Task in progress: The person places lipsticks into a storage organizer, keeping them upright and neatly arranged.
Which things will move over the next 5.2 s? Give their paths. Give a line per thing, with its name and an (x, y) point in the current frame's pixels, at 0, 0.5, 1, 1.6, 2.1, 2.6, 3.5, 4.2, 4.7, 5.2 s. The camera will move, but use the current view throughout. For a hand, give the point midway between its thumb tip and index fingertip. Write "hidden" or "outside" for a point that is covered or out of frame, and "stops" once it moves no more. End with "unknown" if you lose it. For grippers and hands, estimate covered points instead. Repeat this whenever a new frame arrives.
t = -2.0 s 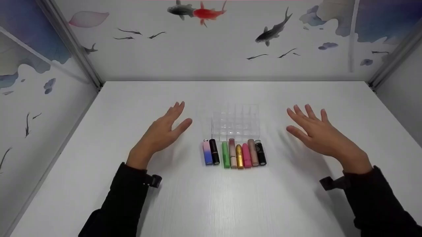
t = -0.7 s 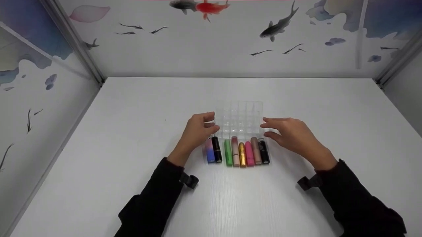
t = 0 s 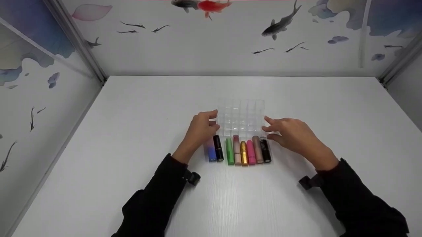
black lipstick with clear silver top: (265, 149) (265, 149) (265, 149) (265, 149) (267, 151) (267, 150) (268, 150) (267, 135) (264, 124) (256, 124)
left hand: (222, 119) (222, 119) (222, 119) (222, 119) (222, 119) (221, 119) (222, 119) (221, 118) (229, 116) (244, 122)
right hand: (268, 135) (269, 135) (269, 137) (268, 145) (269, 146) (270, 146) (271, 145) (273, 135) (271, 127) (264, 128)

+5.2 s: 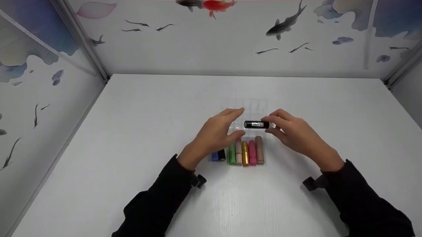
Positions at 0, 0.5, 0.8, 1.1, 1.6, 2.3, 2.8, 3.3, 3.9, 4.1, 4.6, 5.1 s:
black lipstick with clear silver top: (259, 124) (255, 128) (253, 127) (250, 119) (247, 114) (251, 114) (252, 118) (253, 120) (253, 121) (254, 120) (254, 121) (262, 109)
left hand: (247, 122) (252, 131) (250, 130) (247, 122) (244, 121) (250, 129) (252, 135) (253, 138) (254, 140) (254, 139) (255, 139) (242, 127)
right hand: (267, 128) (263, 132) (262, 131) (262, 122) (258, 112) (258, 108) (257, 108) (256, 111) (256, 111) (256, 110) (257, 110) (268, 99)

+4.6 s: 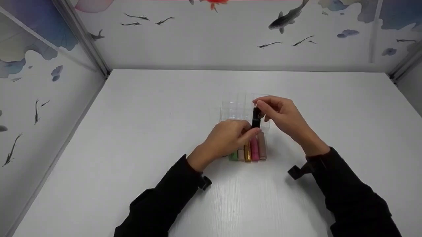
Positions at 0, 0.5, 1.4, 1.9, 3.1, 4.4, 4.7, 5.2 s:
black lipstick with clear silver top: (256, 117) (264, 104) (268, 101) (266, 105) stops
left hand: (257, 135) (245, 123) (230, 114) stops
right hand: (259, 106) (271, 94) (271, 95) (270, 98) (270, 101) (271, 122) (270, 125) (271, 126)

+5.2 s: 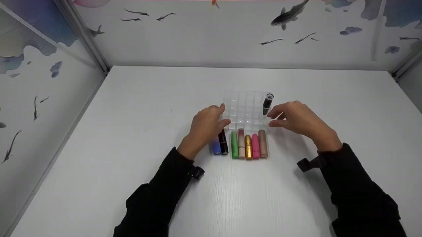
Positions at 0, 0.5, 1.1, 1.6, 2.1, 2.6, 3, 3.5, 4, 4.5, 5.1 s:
pink and blue gradient lipstick: (216, 145) (216, 145) (216, 145) (216, 145) (216, 142) (215, 143) (212, 143) (212, 144) (215, 139) (230, 122) (236, 108)
left hand: (230, 114) (230, 114) (228, 113) (222, 129) (222, 134) (218, 136) (216, 137) (216, 137) (221, 129) (232, 110) (232, 103)

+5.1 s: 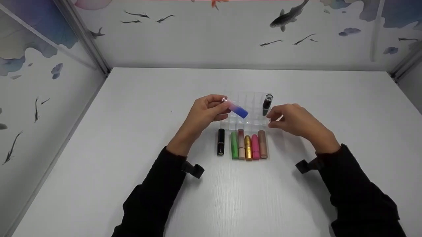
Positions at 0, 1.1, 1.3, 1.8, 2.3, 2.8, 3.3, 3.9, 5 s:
left hand: (232, 104) (234, 98) (236, 99) (238, 101) (238, 104) (240, 106) (241, 106) stops
right hand: (271, 125) (256, 112) (256, 113) (255, 119) (254, 119) (252, 122) (250, 125) (249, 129) (265, 127)

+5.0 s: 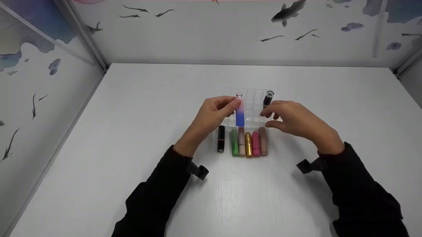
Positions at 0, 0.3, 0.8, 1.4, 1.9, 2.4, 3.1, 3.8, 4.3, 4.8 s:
pink and blue gradient lipstick: (239, 110) (239, 110) (239, 110) (230, 94) (228, 93) (227, 96) stops
left hand: (244, 103) (244, 103) (243, 103) (235, 89) (234, 90) (232, 92) (231, 96) stops

